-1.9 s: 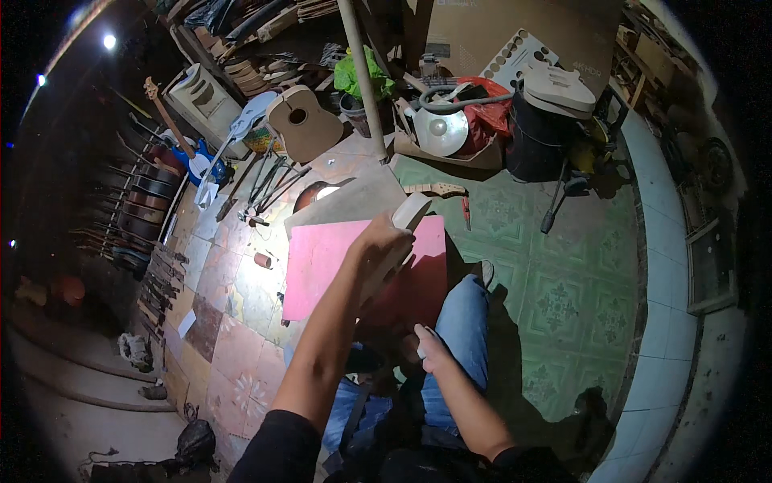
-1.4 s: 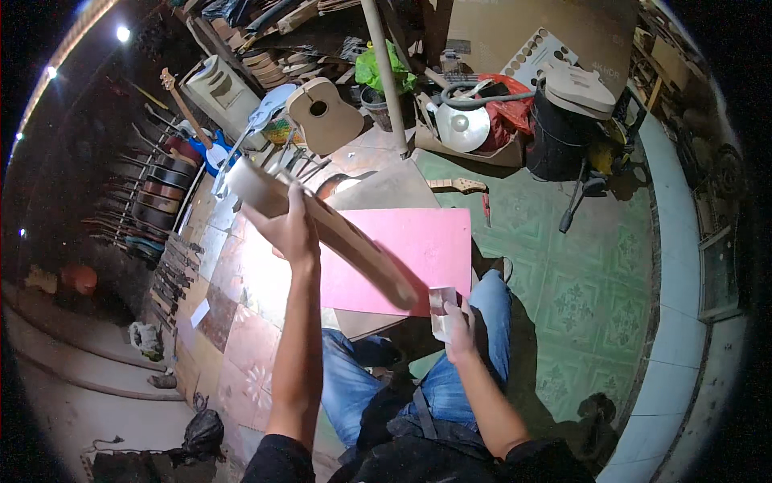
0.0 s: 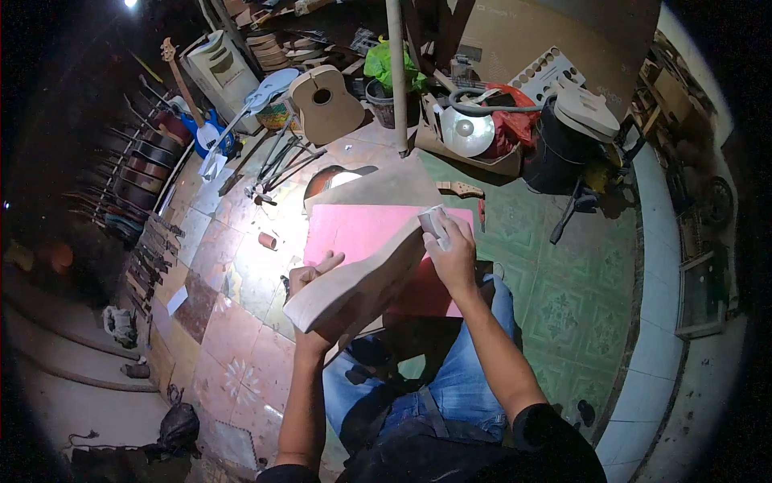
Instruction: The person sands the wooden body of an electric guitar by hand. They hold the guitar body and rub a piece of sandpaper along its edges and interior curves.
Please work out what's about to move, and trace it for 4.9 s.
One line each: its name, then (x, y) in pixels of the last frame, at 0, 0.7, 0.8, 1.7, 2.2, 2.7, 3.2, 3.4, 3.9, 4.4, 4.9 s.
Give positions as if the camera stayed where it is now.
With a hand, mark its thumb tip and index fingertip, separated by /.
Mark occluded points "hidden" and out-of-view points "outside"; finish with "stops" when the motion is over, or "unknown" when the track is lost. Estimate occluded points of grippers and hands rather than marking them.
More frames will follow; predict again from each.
unfinished wooden electric guitar body: (368, 280) (375, 299) (380, 303) (384, 301) (382, 310) (382, 314) (383, 320) stops
sandpaper-wrapped sanding block: (434, 226) (401, 267) (422, 252) (450, 238) (425, 277) (426, 272) (450, 246) (440, 260) (426, 289) (431, 271) (383, 367)
left hand: (354, 293)/(329, 271) (366, 326)/(350, 306) (368, 331)/(353, 312) (376, 343)/(365, 323) (373, 348)/(366, 333) (377, 355)/(369, 338) (384, 366)/(381, 352) (383, 368)/(380, 353) (381, 369)/(377, 355) (382, 364)/(371, 355) (382, 360)/(367, 357)
right hand: (430, 238)/(441, 214) (413, 275)/(407, 254) (423, 263)/(420, 243) (441, 257)/(438, 236) (430, 282)/(421, 260) (429, 289)/(425, 264) (440, 280)/(434, 249) (439, 276)/(432, 250) (433, 295)/(426, 267) (430, 293)/(425, 262) (396, 376)/(378, 340)

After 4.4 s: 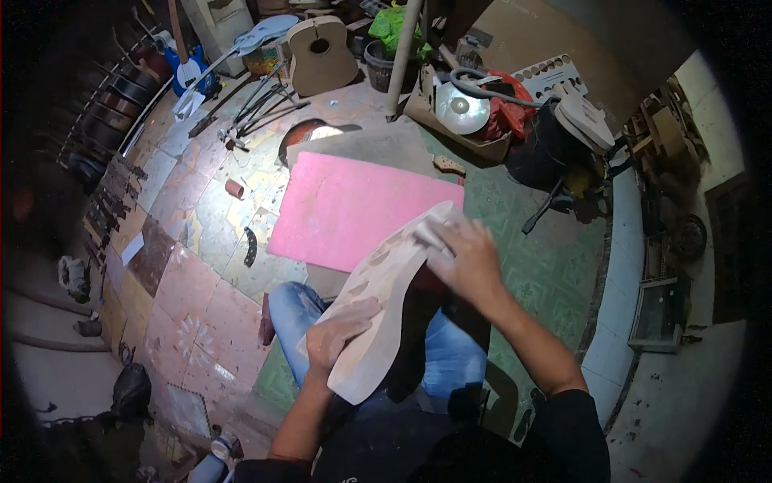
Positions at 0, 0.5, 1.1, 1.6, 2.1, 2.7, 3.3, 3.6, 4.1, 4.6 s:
unfinished wooden electric guitar body: (379, 290) (377, 287) (382, 292) (382, 297) (378, 295) (380, 291) (383, 295) (384, 299) (386, 305) (388, 308)
sandpaper-wrapped sanding block: (435, 237) (394, 338) (393, 368) (393, 378) (419, 288) (455, 266) (427, 332) (436, 310) (444, 343) (445, 275)
left hand: (379, 334)/(368, 323) (376, 329)/(361, 324) (394, 329)/(378, 321) (403, 335)/(392, 317) (387, 332)/(376, 327) (377, 335)/(376, 316) (381, 343)/(382, 325) (386, 348)/(396, 328) (398, 361)/(408, 343) (401, 364)/(412, 346)
right hand: (432, 260)/(431, 226) (407, 349)/(391, 307) (413, 389)/(385, 347) (421, 394)/(390, 352) (424, 305)/(413, 270) (465, 273)/(449, 223) (433, 345)/(393, 294) (449, 324)/(421, 273) (456, 353)/(420, 309) (443, 305)/(438, 274)

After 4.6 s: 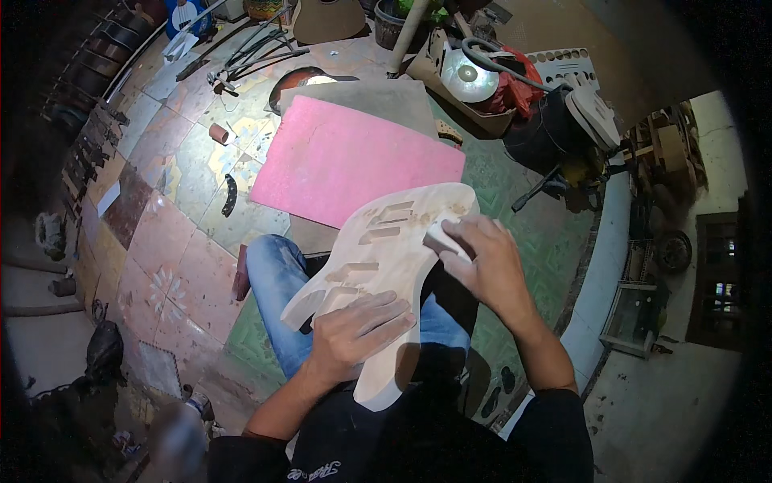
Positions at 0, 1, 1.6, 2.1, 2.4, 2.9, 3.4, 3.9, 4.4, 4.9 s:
unfinished wooden electric guitar body: (384, 272) (382, 265) (374, 258) (378, 242) (374, 237) (367, 229) (340, 220) (346, 222) (366, 212) (390, 208)
sandpaper-wrapped sanding block: (448, 242) (425, 278) (408, 266) (448, 180) (443, 170) (425, 170) (393, 191) (374, 233) (406, 220) (441, 214)
left hand: (393, 336)/(409, 317) (380, 321)/(380, 306) (369, 304)/(366, 284) (358, 290)/(353, 266) (353, 275)/(346, 253) (338, 260)/(337, 230) (325, 239)/(338, 197) (340, 232)/(340, 202) (378, 225)/(374, 180) (399, 231)/(397, 181)
right hand: (442, 274)/(439, 240) (419, 306)/(420, 268) (404, 286)/(413, 251) (427, 203)/(437, 180) (421, 195)/(434, 171) (416, 188)/(426, 169) (392, 203)/(404, 179) (374, 244)/(386, 207) (423, 213)/(423, 196) (441, 210)/(445, 184)

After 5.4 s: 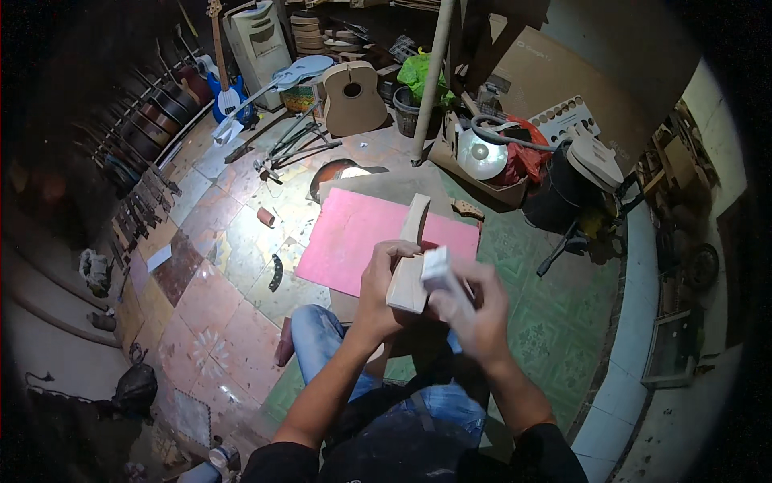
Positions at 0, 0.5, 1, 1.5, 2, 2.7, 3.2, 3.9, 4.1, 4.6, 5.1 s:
unfinished wooden electric guitar body: (407, 268) (407, 264) (415, 261) (423, 265) (418, 257) (422, 264) (409, 278) (406, 276) stops
sandpaper-wrapped sanding block: (444, 280) (445, 269) (453, 260) (463, 258) (460, 283) (458, 258) (443, 279) (417, 317) (420, 282) (430, 265) (431, 262)
left hand: (440, 292)/(410, 248) (439, 287)/(422, 254) (443, 295)/(424, 253) (452, 291)/(436, 255) (449, 280)/(433, 248) (448, 296)/(426, 252) (435, 305)/(407, 266) (425, 303)/(401, 261) (419, 299)/(394, 262) (415, 292)/(384, 253) (414, 287)/(382, 252)
right hand: (437, 290)/(453, 263) (431, 296)/(446, 269) (436, 292)/(451, 260) (452, 281)/(467, 254) (450, 303)/(463, 265) (443, 285)/(450, 251) (432, 308)/(434, 267) (414, 326)/(416, 285) (406, 317)/(419, 276) (400, 312)/(418, 271) (403, 298)/(421, 258)

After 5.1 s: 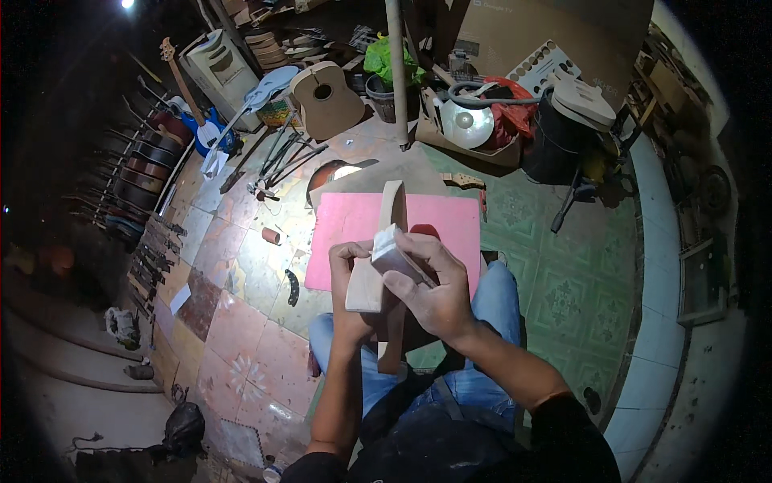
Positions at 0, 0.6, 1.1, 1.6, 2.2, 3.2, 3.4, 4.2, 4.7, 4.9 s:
sandpaper-wrapped sanding block: (399, 257) (378, 291) (394, 276) (387, 266) (368, 292) (403, 264) (393, 304) (411, 291) (385, 310) (373, 320)
left hand: (398, 283)/(358, 255) (390, 280)/(356, 257) (399, 278)/(371, 257) (381, 275)/(354, 260) (379, 272)/(347, 250) (403, 277)/(370, 256) (410, 279)/(373, 252) (418, 290)/(388, 263) (398, 279)/(364, 256) (392, 277)/(355, 250)
right hand: (379, 301)/(388, 256) (378, 326)/(372, 281) (390, 326)/(375, 278) (370, 311)/(370, 261) (368, 323)/(370, 283) (390, 313)/(385, 260) (399, 332)/(383, 288) (409, 317)/(403, 271) (382, 327)/(389, 285) (376, 334)/(384, 290)

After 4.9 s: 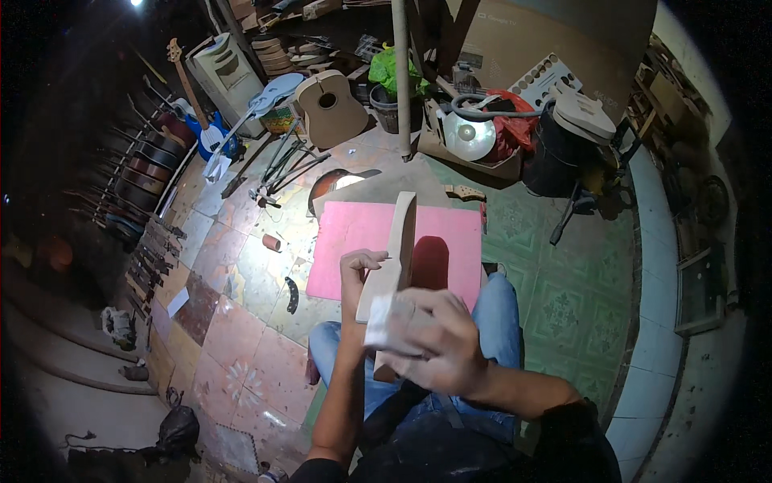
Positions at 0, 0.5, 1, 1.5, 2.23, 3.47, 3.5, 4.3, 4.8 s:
unfinished wooden electric guitar body: (391, 278) (376, 277) (363, 281) (365, 281) (367, 281) (370, 275) (370, 275) (363, 275) (381, 280)
sandpaper-wrapped sanding block: (392, 324) (400, 253) (398, 262) (372, 288) (392, 268) (385, 264) (389, 260) (396, 246) (437, 223)
left hand: (406, 284)/(371, 257) (371, 281)/(327, 260) (312, 294)/(306, 281) (323, 315)/(312, 311) (348, 320)/(310, 312) (340, 300)/(315, 290) (341, 298)/(316, 288) (335, 307)/(309, 292) (352, 326)/(323, 308)
right hand: (393, 337)/(404, 295) (390, 263)/(393, 234) (390, 274)/(390, 243) (371, 299)/(372, 265) (387, 280)/(388, 254) (373, 291)/(381, 261) (375, 280)/(383, 254) (401, 249)/(404, 227) (424, 247)/(420, 222)

